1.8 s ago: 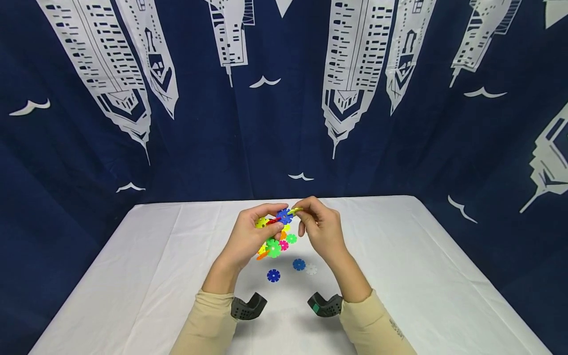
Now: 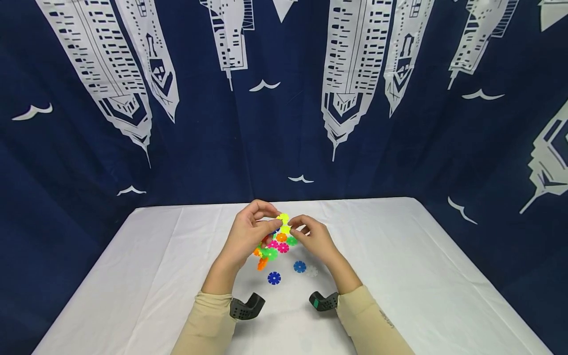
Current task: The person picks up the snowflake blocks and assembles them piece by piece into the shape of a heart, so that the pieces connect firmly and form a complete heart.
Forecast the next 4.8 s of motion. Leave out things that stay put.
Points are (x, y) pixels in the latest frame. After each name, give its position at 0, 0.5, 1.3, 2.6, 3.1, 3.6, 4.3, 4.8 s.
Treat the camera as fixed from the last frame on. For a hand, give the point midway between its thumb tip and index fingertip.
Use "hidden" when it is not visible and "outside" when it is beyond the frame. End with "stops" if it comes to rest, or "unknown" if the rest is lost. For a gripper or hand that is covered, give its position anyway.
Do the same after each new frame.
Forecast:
green snowflake block: (292, 241) (292, 241) (293, 244) (305, 222) (302, 214) (299, 214) (291, 216) (291, 216)
right hand: (296, 228) (299, 236) (297, 241) (308, 223) (306, 213) (302, 212) (296, 216) (295, 216)

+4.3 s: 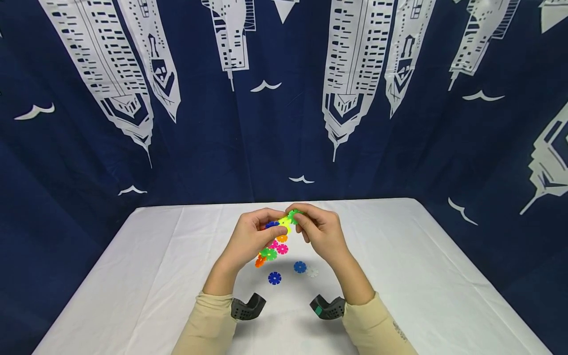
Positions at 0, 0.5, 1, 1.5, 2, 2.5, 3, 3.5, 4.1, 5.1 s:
yellow snowflake block: (284, 223) (284, 223) (285, 222) (281, 216) (276, 213) (274, 212) (273, 213) (271, 214) (269, 217) (271, 222)
green snowflake block: (293, 216) (292, 216) (292, 215) (289, 210) (283, 206) (281, 206) (280, 206) (278, 207) (276, 209) (279, 214)
pink snowflake block: (282, 248) (282, 248) (282, 248) (282, 248) (282, 248) (282, 248) (284, 247) (285, 249) (286, 249) (303, 208)
left hand: (294, 224) (293, 225) (294, 225) (289, 218) (285, 215) (284, 214) (284, 207) (282, 207) (281, 208) (289, 215)
right hand: (297, 216) (296, 216) (295, 215) (300, 207) (298, 217) (288, 240) (288, 247) (289, 251) (292, 248) (308, 205)

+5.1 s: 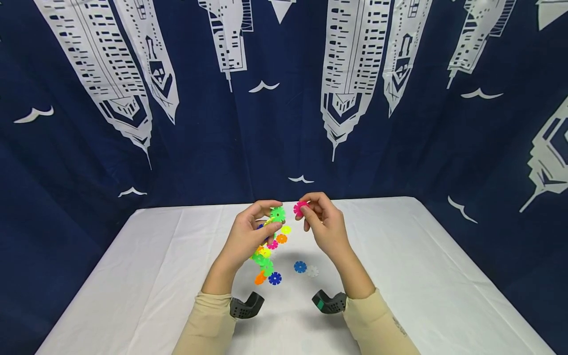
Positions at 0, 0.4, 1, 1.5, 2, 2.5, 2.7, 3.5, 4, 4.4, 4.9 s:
yellow snowflake block: (270, 222) (273, 225) (276, 226) (274, 227) (274, 225) (263, 220) (262, 218) stops
green snowflake block: (278, 214) (283, 218) (286, 222) (284, 224) (283, 220) (272, 213) (270, 212) (267, 210) (267, 210) (265, 210) (263, 212)
pink snowflake block: (301, 208) (299, 210) (294, 216) (288, 216) (291, 211) (279, 204) (277, 201) (274, 200) (274, 201) (272, 201) (269, 203)
yellow snowflake block: (265, 252) (265, 252) (265, 252) (265, 252) (265, 252) (265, 252) (265, 252) (265, 252) (268, 256) (269, 252) (280, 227)
left hand: (288, 215) (290, 220) (295, 223) (294, 224) (293, 221) (284, 213) (281, 211) stops
right hand: (307, 205) (304, 207) (301, 212) (297, 215) (296, 211) (291, 213) (285, 224) (271, 253) (273, 258) (276, 252) (288, 225)

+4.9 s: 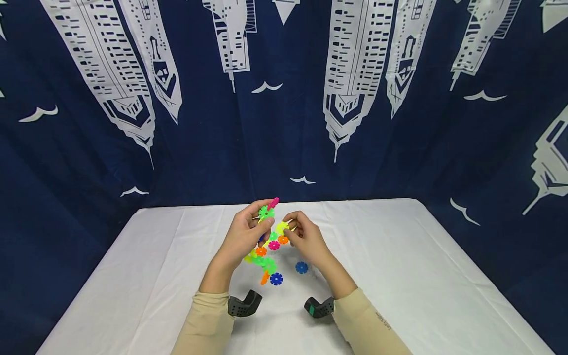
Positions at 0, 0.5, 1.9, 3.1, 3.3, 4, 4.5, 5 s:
green snowflake block: (265, 212) (268, 213) (272, 223) (260, 219) (258, 217) (258, 218) (261, 217) (263, 218)
pink snowflake block: (272, 203) (278, 206) (285, 219) (272, 212) (269, 210) (268, 212) (270, 210) (272, 212)
yellow snowflake block: (282, 228) (297, 212) (293, 213) (278, 205) (276, 201) (272, 203) (275, 203) (280, 204)
left hand: (282, 210) (286, 210) (295, 221) (282, 213) (280, 211) stops
right hand: (290, 226) (305, 209) (301, 211) (299, 208) (292, 220) (280, 255) (279, 260) (281, 262)

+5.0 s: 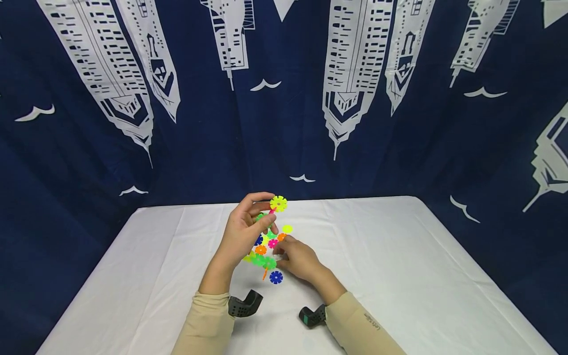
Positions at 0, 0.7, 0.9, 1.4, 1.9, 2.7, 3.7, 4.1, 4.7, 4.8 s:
multicolored snowflake block assembly: (257, 241) (258, 244) (257, 246) (260, 250) (261, 252) (262, 255) (268, 256) (279, 225) (280, 204) (279, 202)
yellow snowflake block: hidden hidden hidden hidden hidden hidden hidden (287, 217) (291, 200) (290, 199)
green snowflake block: (262, 217) (263, 219) (268, 226) (268, 226) (268, 226) (269, 228) (275, 231) (296, 211) (302, 197) (302, 198)
pink snowflake block: (272, 211) (274, 214) (274, 213) (279, 218) (278, 222) (281, 223) (285, 226) (306, 206) (315, 197) (313, 199)
yellow snowflake block: (279, 203) (280, 206) (281, 206) (287, 212) (288, 216) (291, 219) (291, 220) (316, 201) (325, 196) (323, 198)
white snowflake block: (277, 255) (283, 229) (292, 219) (302, 207) (300, 208) (297, 212) (297, 214) (326, 199) (338, 196) (335, 200)
left hand: (280, 207) (283, 206) (283, 205) (290, 212) (294, 218) (297, 220) (298, 219) (290, 216) (275, 214) (271, 211)
right hand: (281, 260) (292, 231) (300, 218) (309, 204) (309, 206) (307, 209) (303, 215) (327, 199) (337, 195) (335, 198)

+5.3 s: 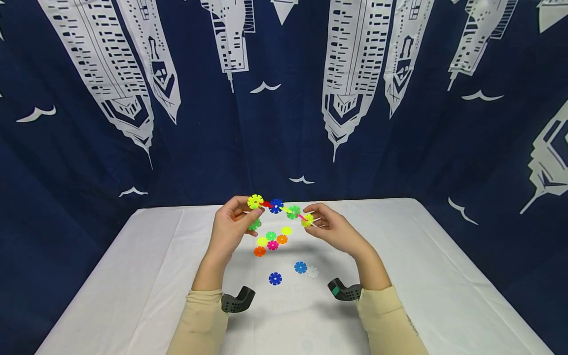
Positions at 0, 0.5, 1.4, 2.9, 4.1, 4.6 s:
multicolored snowflake block assembly: (275, 207) (281, 223) (294, 212) (326, 210) (323, 214) (319, 218)
green snowflake block: (294, 212) (300, 243) (303, 238) (325, 233) (320, 235) (319, 241)
pink snowflake block: (302, 217) (306, 249) (304, 248) (323, 241) (319, 241) (317, 247)
yellow snowflake block: (307, 220) (308, 253) (304, 255) (320, 244) (316, 244) (316, 249)
white snowflake block: (315, 224) (311, 237) (304, 265) (319, 251) (314, 251) (314, 255)
orange snowflake block: (259, 251) (259, 251) (259, 251) (259, 251) (259, 245) (264, 217)
left hand: (266, 207) (281, 225) (275, 211) (269, 249) (266, 247) (272, 219)
right hand: (311, 220) (292, 227) (297, 211) (318, 204) (313, 207) (305, 208)

